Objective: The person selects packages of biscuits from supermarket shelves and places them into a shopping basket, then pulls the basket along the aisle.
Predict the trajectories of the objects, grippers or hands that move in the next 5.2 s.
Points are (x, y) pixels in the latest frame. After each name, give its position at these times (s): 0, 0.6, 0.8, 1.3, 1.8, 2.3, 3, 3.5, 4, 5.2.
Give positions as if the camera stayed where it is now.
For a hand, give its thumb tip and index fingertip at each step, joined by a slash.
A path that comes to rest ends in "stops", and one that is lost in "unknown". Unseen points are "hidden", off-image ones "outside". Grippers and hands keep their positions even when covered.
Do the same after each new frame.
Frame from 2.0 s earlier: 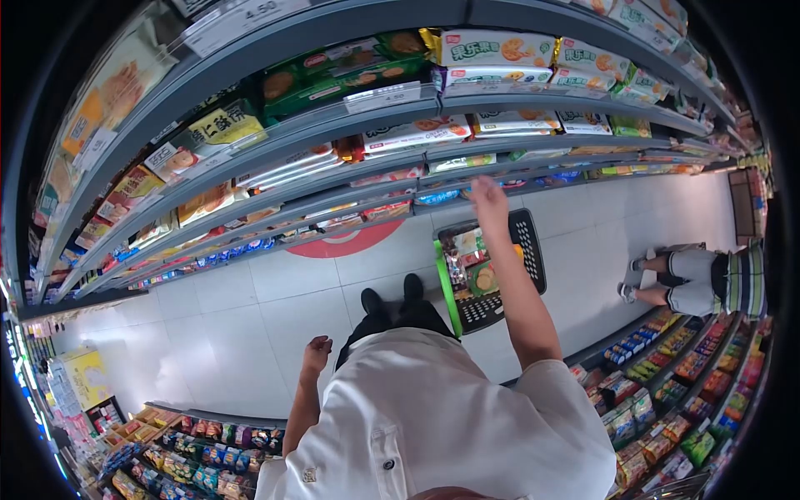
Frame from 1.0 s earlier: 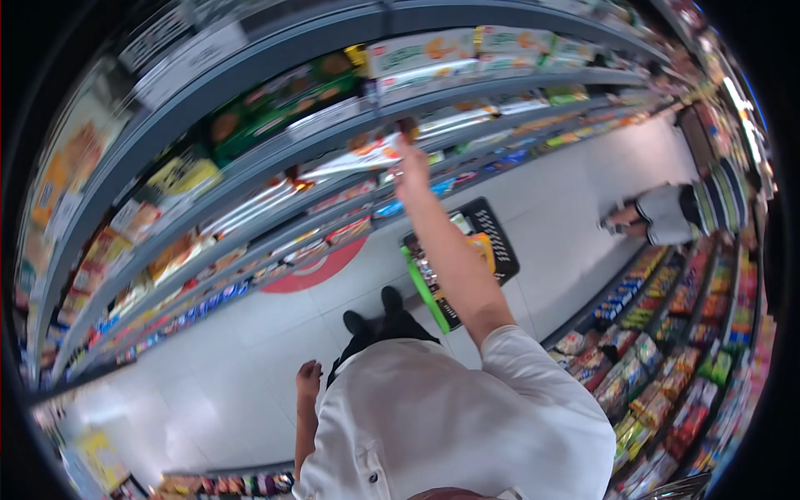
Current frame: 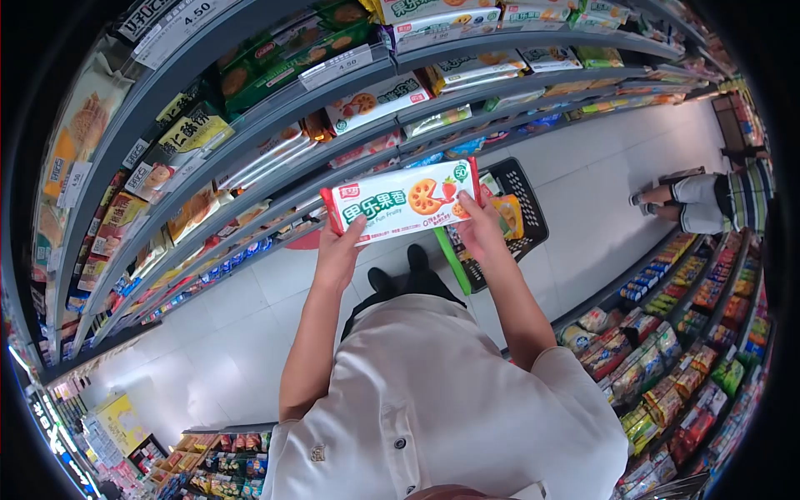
white strawberry biscuit package with red ends: (402, 201) (388, 224) (413, 232) (553, 242) (531, 235) (508, 200) (502, 200) (475, 223) (430, 247) (380, 259)
black shopping basket with green handle: (492, 224) (492, 224) (492, 224) (496, 216) (504, 210) (503, 207) (503, 206) (489, 223) (459, 241) (409, 257)
left hand: (362, 217)/(359, 204) (326, 223)/(343, 219) (348, 216)/(368, 217) (470, 258)/(469, 238) (483, 243)/(476, 233) (482, 239)/(475, 230) (479, 239)/(475, 230) (339, 287)/(335, 281) (307, 400)/(308, 398) (269, 363)/(269, 358)
right hand: (464, 192)/(461, 178) (443, 212)/(436, 200) (459, 231)/(456, 219) (568, 256)/(568, 257) (540, 240)/(541, 245) (514, 203)/(517, 204) (484, 240)/(481, 240) (439, 263)/(449, 265) (401, 277)/(413, 272) (336, 283)/(338, 282)

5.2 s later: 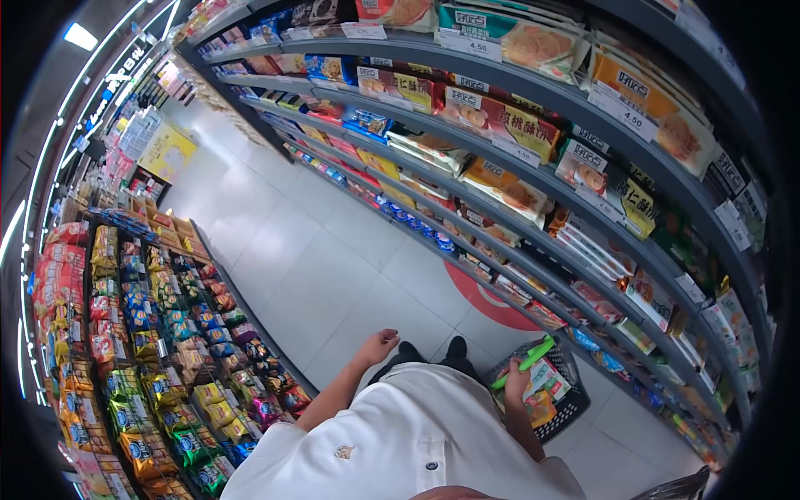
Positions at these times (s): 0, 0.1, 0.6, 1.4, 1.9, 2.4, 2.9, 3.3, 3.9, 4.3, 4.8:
white strawberry biscuit package with red ends: (545, 377) (543, 379) (523, 393) (458, 355) (442, 340) (415, 325) (396, 290) (368, 268) (343, 259) (344, 255) (336, 249)
black shopping basket with green handle: (540, 389) (538, 390) (517, 393) (448, 367) (432, 346) (411, 314) (385, 287) (357, 270) (336, 261) (335, 256) (324, 245)
left hand: (400, 338)/(397, 332) (396, 343)/(394, 337) (351, 345)/(351, 343) (287, 345)/(290, 347) (282, 327)/(286, 328) (267, 272)/(271, 274) (269, 242)/(273, 245) (246, 246)/(250, 248) (227, 256)/(230, 258) (231, 240)/(235, 243) (236, 239)/(238, 242)
right hand: (514, 359)/(514, 359) (514, 360)/(514, 360) (509, 367)/(508, 369) (438, 359)/(440, 363) (421, 332)/(420, 339) (423, 288)/(419, 293) (373, 272)/(375, 276) (336, 259)/(344, 267) (309, 251)/(319, 259) stops

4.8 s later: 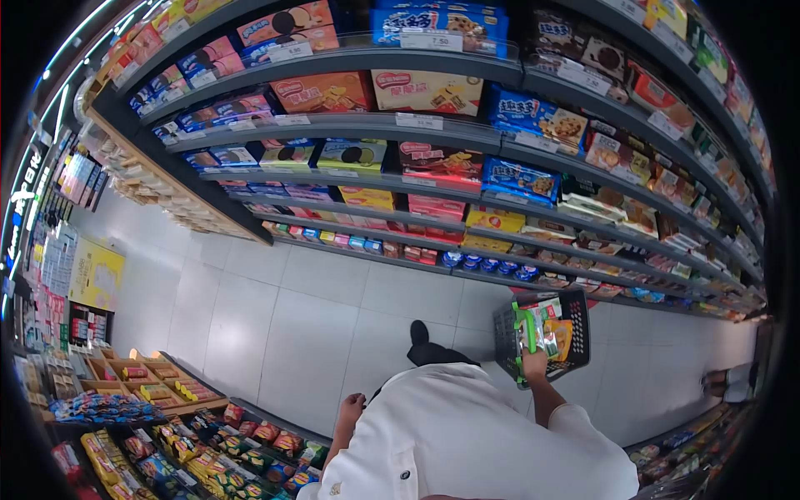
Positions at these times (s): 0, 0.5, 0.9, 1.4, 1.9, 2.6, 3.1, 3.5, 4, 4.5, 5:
white strawberry biscuit package with red ends: (529, 331) (536, 320) (534, 312) (514, 306) (473, 300) (473, 288) (491, 293) (490, 287) (498, 278) (501, 289) (503, 299)
black shopping basket with green handle: (542, 335) (544, 321) (544, 316) (524, 315) (481, 306) (484, 295) (500, 301) (504, 297) (515, 286) (526, 306) (515, 309)
left hand: (366, 392)/(365, 393) (345, 357)/(345, 359) (349, 300)/(348, 301) (324, 284)/(325, 285) (316, 189)/(326, 185) (213, 127)/(223, 110) (228, 99)/(243, 72) (227, 70)/(236, 40) (312, 105)/(299, 99) (417, 186)/(454, 173) (360, 249)/(368, 238)
right hand: (527, 349)/(531, 351) (532, 340)/(539, 345) (527, 331)/(536, 335) (507, 319)/(514, 325) (456, 297)/(462, 305) (452, 294)/(459, 300) (473, 299)/(477, 307) (471, 296)/(476, 303) (470, 296)/(477, 302) (472, 301)/(476, 306) (473, 297)/(481, 303)

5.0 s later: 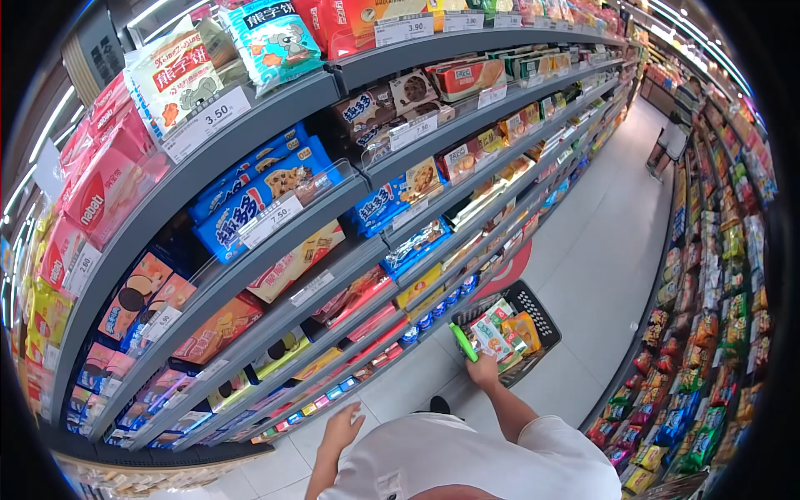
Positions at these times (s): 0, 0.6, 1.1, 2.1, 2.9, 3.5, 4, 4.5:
white strawberry biscuit package with red ends: (490, 337) (487, 342) (465, 356) (450, 370) (419, 395) (401, 407) (419, 398) (421, 422)
black shopping basket with green handle: (505, 334) (501, 338) (479, 356) (460, 371) (423, 392) (405, 403) (426, 397) (429, 419)
left hand: (366, 418)/(361, 404) (346, 444)/(343, 438) (348, 447)/(345, 444) (346, 477)/(346, 475) (331, 481)/(332, 480) (316, 479)/(317, 477) (314, 493)/(318, 492) outside
right hand: (470, 359)/(478, 355) (470, 361)/(477, 358) (463, 363)/(470, 360) (456, 382)/(459, 375) (421, 408)/(425, 398) (410, 413)/(418, 406) (426, 399)/(433, 398) (412, 429)/(423, 425)

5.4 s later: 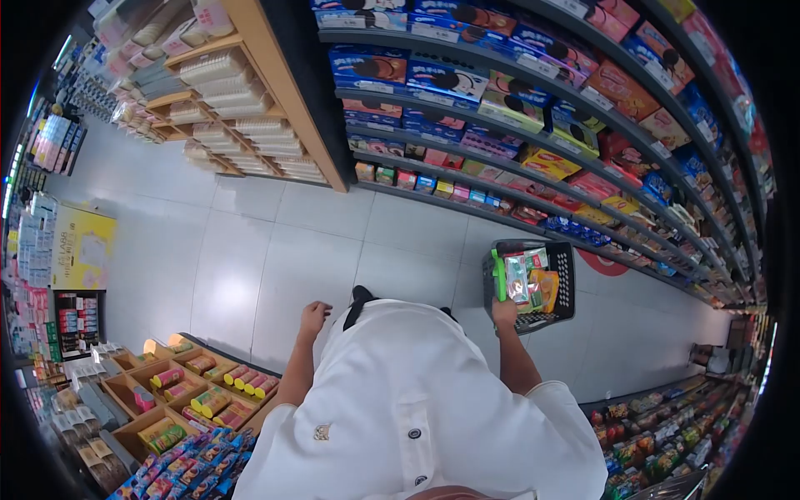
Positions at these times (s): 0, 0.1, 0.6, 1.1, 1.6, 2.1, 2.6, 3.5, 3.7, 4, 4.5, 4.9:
white strawberry biscuit package with red ends: (518, 279) (511, 280) (474, 265) (443, 266) (431, 238) (364, 197) (353, 185) (356, 184) (358, 187) (355, 186) stops
black shopping basket with green handle: (530, 285) (518, 284) (478, 274) (452, 254) (436, 232) (373, 198) (365, 192) (366, 191) (368, 195) (366, 195) stops
left hand: (326, 304)/(333, 307) (307, 315)/(315, 317) (281, 303)/(291, 304) (246, 269)/(256, 271) (247, 187)/(252, 194) (209, 180)/(214, 187) (229, 164)/(232, 174) (218, 175)/(224, 180) (223, 183)/(226, 189) (216, 189)/(219, 195) stops
right hand: (497, 296)/(502, 300) (495, 292)/(501, 297) (478, 259)/(483, 268) (473, 223)/(467, 234) (450, 214)/(450, 219) (363, 216)/(372, 226) (325, 205)/(336, 212) stops

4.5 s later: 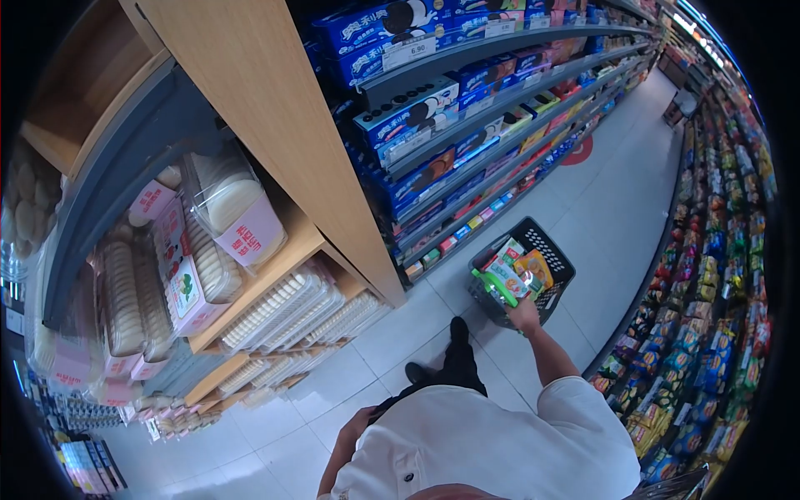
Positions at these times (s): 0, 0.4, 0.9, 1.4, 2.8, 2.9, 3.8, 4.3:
left hand: (386, 411)/(391, 413) (368, 410)/(369, 413) (364, 402)/(370, 405) (356, 405)/(366, 406) (361, 402)/(362, 398) (360, 403)/(363, 400) (362, 405)/(372, 406) (362, 403)/(371, 405)

